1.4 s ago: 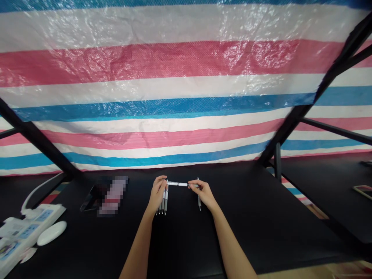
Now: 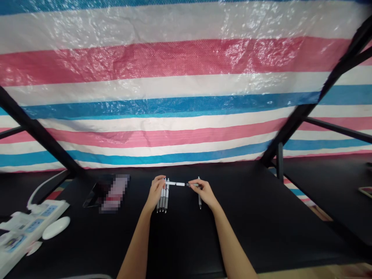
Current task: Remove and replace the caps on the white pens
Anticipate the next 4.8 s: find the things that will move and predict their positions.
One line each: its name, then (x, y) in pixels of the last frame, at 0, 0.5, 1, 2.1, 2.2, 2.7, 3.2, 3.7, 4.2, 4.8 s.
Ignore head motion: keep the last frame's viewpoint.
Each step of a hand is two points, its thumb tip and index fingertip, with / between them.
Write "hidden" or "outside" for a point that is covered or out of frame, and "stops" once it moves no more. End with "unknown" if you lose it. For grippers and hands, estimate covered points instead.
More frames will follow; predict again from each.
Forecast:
left hand: (163, 180)/(164, 189) (167, 181)/(169, 187) (167, 181)/(169, 179) (167, 181)/(169, 182) (167, 182)/(169, 181) (168, 181)/(170, 180) (167, 180)/(169, 179) (167, 180)/(169, 179) (167, 180)/(169, 179) (170, 178)/(168, 175)
right hand: (190, 185)/(188, 183) (191, 179)/(186, 183) (192, 178)/(186, 184) (190, 184)/(191, 184) (191, 183)/(191, 187) (195, 178)/(192, 188) (192, 182)/(191, 186) (192, 181)/(192, 191) (192, 181)/(192, 191) (186, 188)/(185, 192)

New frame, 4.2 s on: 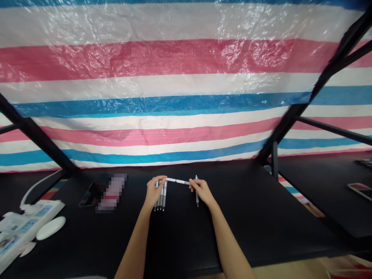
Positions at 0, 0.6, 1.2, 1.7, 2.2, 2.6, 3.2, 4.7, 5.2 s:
white pen with gray grip: (179, 181) (176, 184) (177, 189) (170, 194) (166, 195) (161, 192) (163, 196) (164, 195) (167, 192)
left hand: (165, 178)/(166, 178) (167, 176)/(166, 173) (170, 177)/(170, 174) (164, 176)/(165, 171) (161, 175)/(162, 170) (160, 175)/(160, 171) (164, 176)/(164, 172) (165, 176)/(165, 172) (170, 185)/(170, 174)
right hand: (190, 179)/(190, 190) (183, 186)/(182, 190) (181, 190)/(182, 194) (197, 174)/(196, 177) (206, 173)/(205, 175) stops

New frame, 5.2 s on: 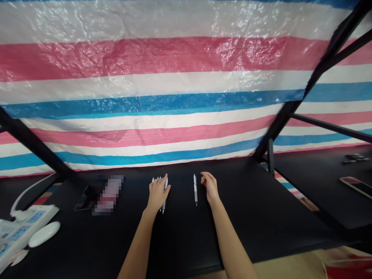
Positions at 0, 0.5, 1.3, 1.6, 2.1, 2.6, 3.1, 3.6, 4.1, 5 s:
white pen with gray grip: (195, 190) (195, 190) (179, 186) (179, 180) (181, 179) (180, 178) (181, 179) (180, 179) stops
left hand: (169, 185)/(168, 174) (167, 181)/(169, 176) (169, 180)/(173, 180) (164, 178)/(167, 178) (166, 179)/(169, 178) (164, 178)/(167, 177) (166, 178)/(168, 180) (167, 179)/(169, 183) (167, 179)/(169, 182) (163, 177)/(165, 184)
right hand: (203, 172)/(202, 175) (193, 184)/(192, 181) (184, 186)/(180, 183) (188, 182)/(186, 179) (192, 175)/(189, 177) stops

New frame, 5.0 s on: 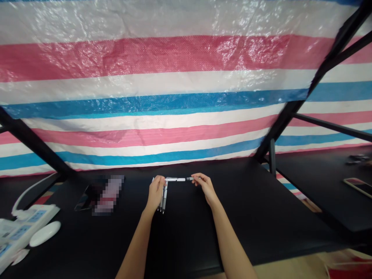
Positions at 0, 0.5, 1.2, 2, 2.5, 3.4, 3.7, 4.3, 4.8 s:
right hand: (194, 176)/(191, 176) (204, 175)/(201, 176) (202, 175)/(199, 176) (190, 177)/(188, 178) (193, 175)/(190, 177) (189, 178)/(190, 179) (189, 177)/(191, 187) (188, 182)/(189, 180) (188, 179)/(190, 183)

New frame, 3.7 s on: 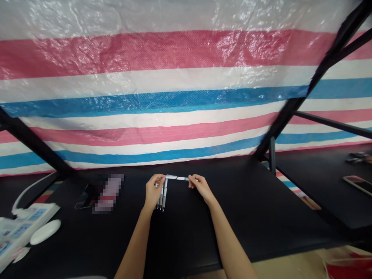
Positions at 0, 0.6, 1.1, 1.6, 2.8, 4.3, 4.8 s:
white pen with gray grip: (178, 177) (178, 178) (178, 178) (178, 179) (179, 179) (166, 188) (163, 185)
left hand: (164, 177)/(165, 178) (164, 177)/(165, 177) (164, 177)/(165, 177) (164, 177)/(165, 177) (164, 177)/(166, 177) (165, 176)/(159, 166) (163, 175)/(156, 166)
right hand: (189, 175)/(190, 185) (188, 180)/(189, 178) (188, 177)/(189, 181) (189, 176)/(190, 186) (190, 174)/(193, 189) (198, 169)/(192, 177) (207, 168)/(206, 174)

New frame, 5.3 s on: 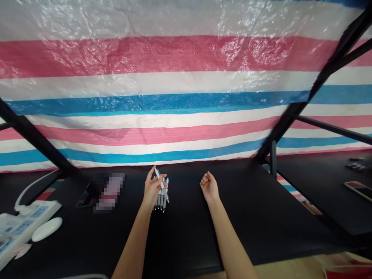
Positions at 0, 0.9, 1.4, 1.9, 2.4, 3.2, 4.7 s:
white pen with gray grip: (165, 196) (165, 196) (165, 196) (165, 196) (165, 196) (165, 196) (198, 191)
white pen with gray grip: (162, 186) (162, 186) (163, 187) (166, 188) (168, 191) (168, 193) (201, 191)
bunch of white pens: (159, 198) (159, 198) (159, 198) (159, 198) (159, 198) (158, 192) (191, 191)
left hand: (164, 175)/(155, 165) (163, 176)/(156, 166) (165, 176)/(160, 168) (171, 179)/(159, 165) (172, 184)/(172, 175) (154, 181)/(153, 180) (187, 186)/(185, 188)
right hand: (207, 171)/(207, 176) (207, 171)/(207, 176) (206, 171)/(207, 176) (206, 170)/(207, 176) (206, 171)/(207, 177) (205, 171)/(206, 176) (201, 175)/(199, 177)

